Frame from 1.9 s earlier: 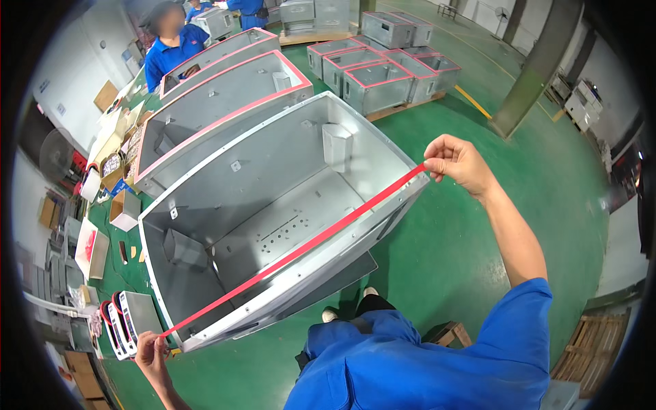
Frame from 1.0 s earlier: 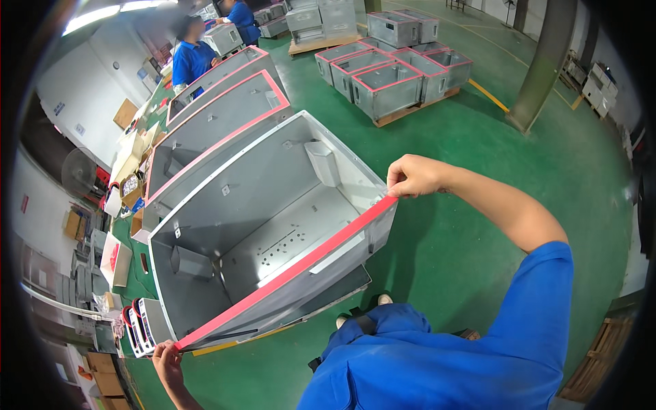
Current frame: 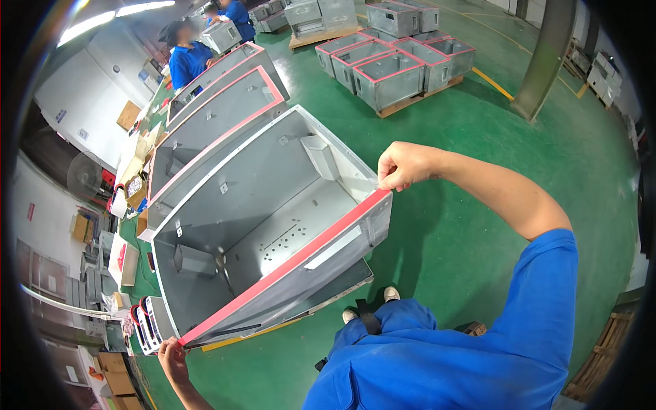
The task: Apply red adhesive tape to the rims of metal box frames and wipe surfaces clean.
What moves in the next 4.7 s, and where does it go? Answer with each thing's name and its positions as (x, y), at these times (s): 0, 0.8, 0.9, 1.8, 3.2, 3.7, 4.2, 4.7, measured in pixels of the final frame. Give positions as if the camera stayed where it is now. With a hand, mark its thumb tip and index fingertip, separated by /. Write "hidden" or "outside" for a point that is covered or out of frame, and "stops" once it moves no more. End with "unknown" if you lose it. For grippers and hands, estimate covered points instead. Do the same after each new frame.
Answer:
red adhesive tape strip: (289, 265) (289, 267) (289, 267) (280, 274) (266, 284) (269, 282) (270, 282) (260, 288)
right hand: (385, 188)/(388, 187) (387, 189)/(389, 187) (387, 189)/(389, 187) (389, 186)/(393, 182) (390, 180)/(393, 173) (391, 181)/(394, 174) (393, 180)/(395, 173) (340, 251)/(323, 234)

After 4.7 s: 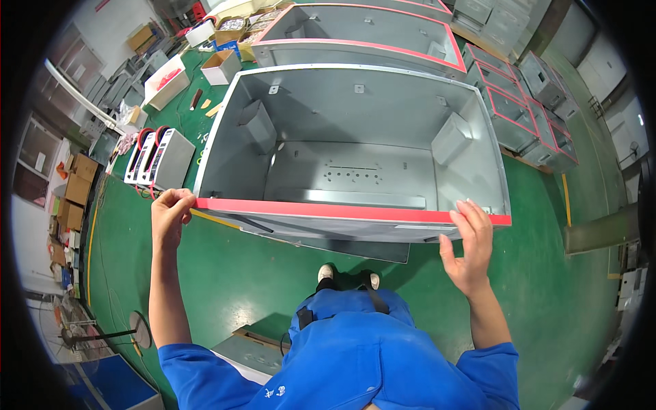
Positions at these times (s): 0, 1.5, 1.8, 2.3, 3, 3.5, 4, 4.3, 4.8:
red adhesive tape strip: (351, 212) (364, 213) (360, 213) (347, 212) (334, 210) (328, 210) (328, 210) (325, 209) (309, 208)
right hand: (446, 236)/(455, 214) (456, 239)/(463, 212) (444, 235)/(448, 207) (430, 234)/(425, 208) (424, 234)/(424, 206) (378, 229)/(369, 200) (367, 228)/(355, 199) (359, 226)/(344, 200) (359, 226)/(346, 199)

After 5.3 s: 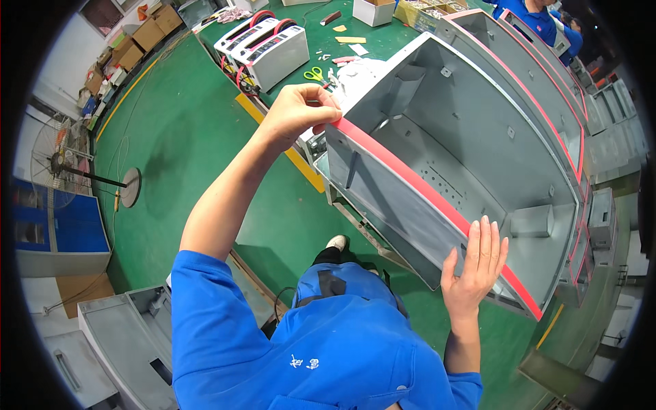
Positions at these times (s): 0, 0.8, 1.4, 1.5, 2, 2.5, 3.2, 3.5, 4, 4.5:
gray metal box frame: (449, 172) (449, 172) (449, 172) (449, 172) (449, 172) (449, 172) (453, 183) (451, 183) (460, 187) (474, 202)
red adhesive tape strip: (441, 203) (448, 203) (449, 203) (448, 203) (431, 216) (428, 233) (433, 235) (424, 240) (445, 267) (467, 280)
left hand: (340, 116)/(332, 113) (342, 117)/(334, 113) (343, 118)/(335, 116) (343, 119)/(336, 117) (305, 123)/(309, 114) (325, 120)/(334, 114) (360, 94)/(375, 94) (352, 93)/(365, 101) (372, 190)/(396, 188) (381, 136)/(406, 124)
right hand: (460, 249)/(477, 222) (427, 224)/(439, 189) (428, 222)/(438, 190) (429, 222)/(439, 190) (422, 216)/(430, 190) (303, 148)/(318, 126) (506, 308)/(529, 299) (516, 314)/(541, 312) (501, 299)/(525, 291) (299, 203)/(316, 203)

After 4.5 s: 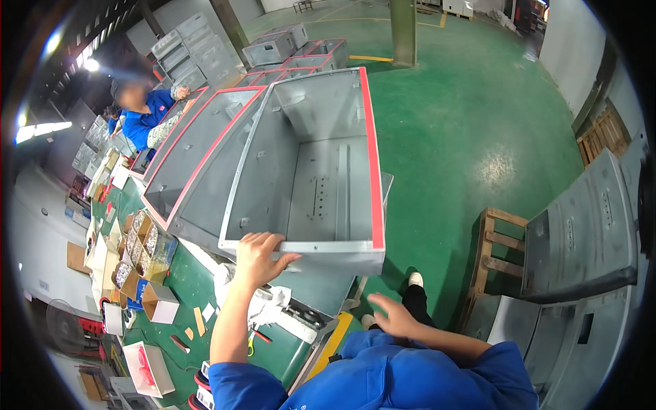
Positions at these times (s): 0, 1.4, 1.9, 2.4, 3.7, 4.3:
gray metal box frame: (313, 174) (383, 157) (349, 183) (321, 205) (312, 186) (312, 186)
red adhesive tape strip: (373, 154) (399, 90) (328, 113) (275, 151) (250, 143) (250, 143)
left hand: (299, 258)/(281, 241) (365, 197)/(355, 178) (398, 215)/(380, 200) (382, 219)/(365, 204) (309, 387)/(301, 389) outside
right hand: (375, 312)/(368, 298) (442, 177)/(429, 179) (430, 153)/(419, 158) (421, 148)/(412, 152) (379, 278)/(375, 278) (379, 322)/(375, 318)

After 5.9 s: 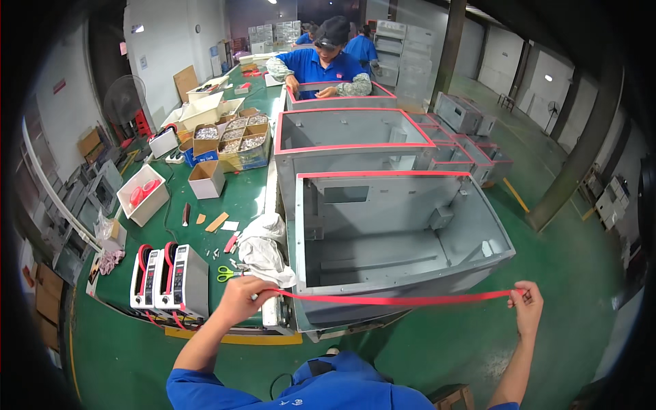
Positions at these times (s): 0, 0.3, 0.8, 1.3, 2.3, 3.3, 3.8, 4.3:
red adhesive tape strip: (395, 301) (402, 292) (416, 267) (437, 262) (441, 269) stops
left hand: (274, 295)/(273, 289) (263, 280)/(262, 275) (267, 292)/(266, 276) (255, 280)/(251, 283) (262, 279)/(259, 282) stops
right hand: (513, 291)/(516, 286) (507, 263)/(509, 264) (513, 239)/(513, 238) (509, 239)/(509, 241) (505, 248)/(506, 249) stops

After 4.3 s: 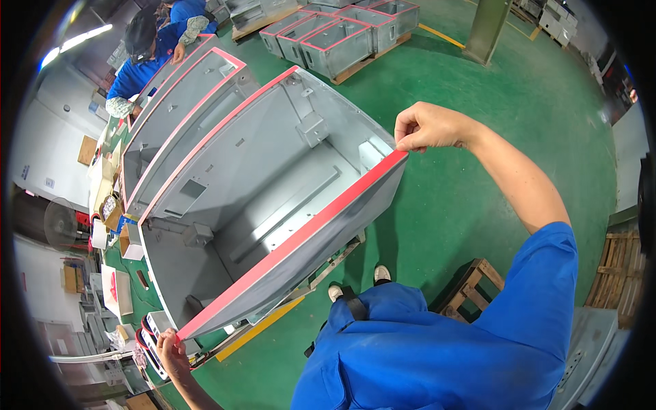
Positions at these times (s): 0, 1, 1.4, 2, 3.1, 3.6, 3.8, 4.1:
red adhesive tape strip: (294, 241) (286, 250) (281, 256) (277, 257) (270, 263) (263, 268) (260, 270) (256, 274)
left hand: (169, 335)/(169, 337) (173, 336)/(173, 342) (175, 335)/(174, 339) (179, 332)/(176, 337) stops
right hand: (402, 148)/(405, 147) (399, 142)/(400, 139) (404, 139)/(404, 140) (404, 140)/(405, 139) (344, 225)/(331, 204) (334, 231)/(312, 212) (335, 230)/(311, 213) (338, 227)/(313, 212)

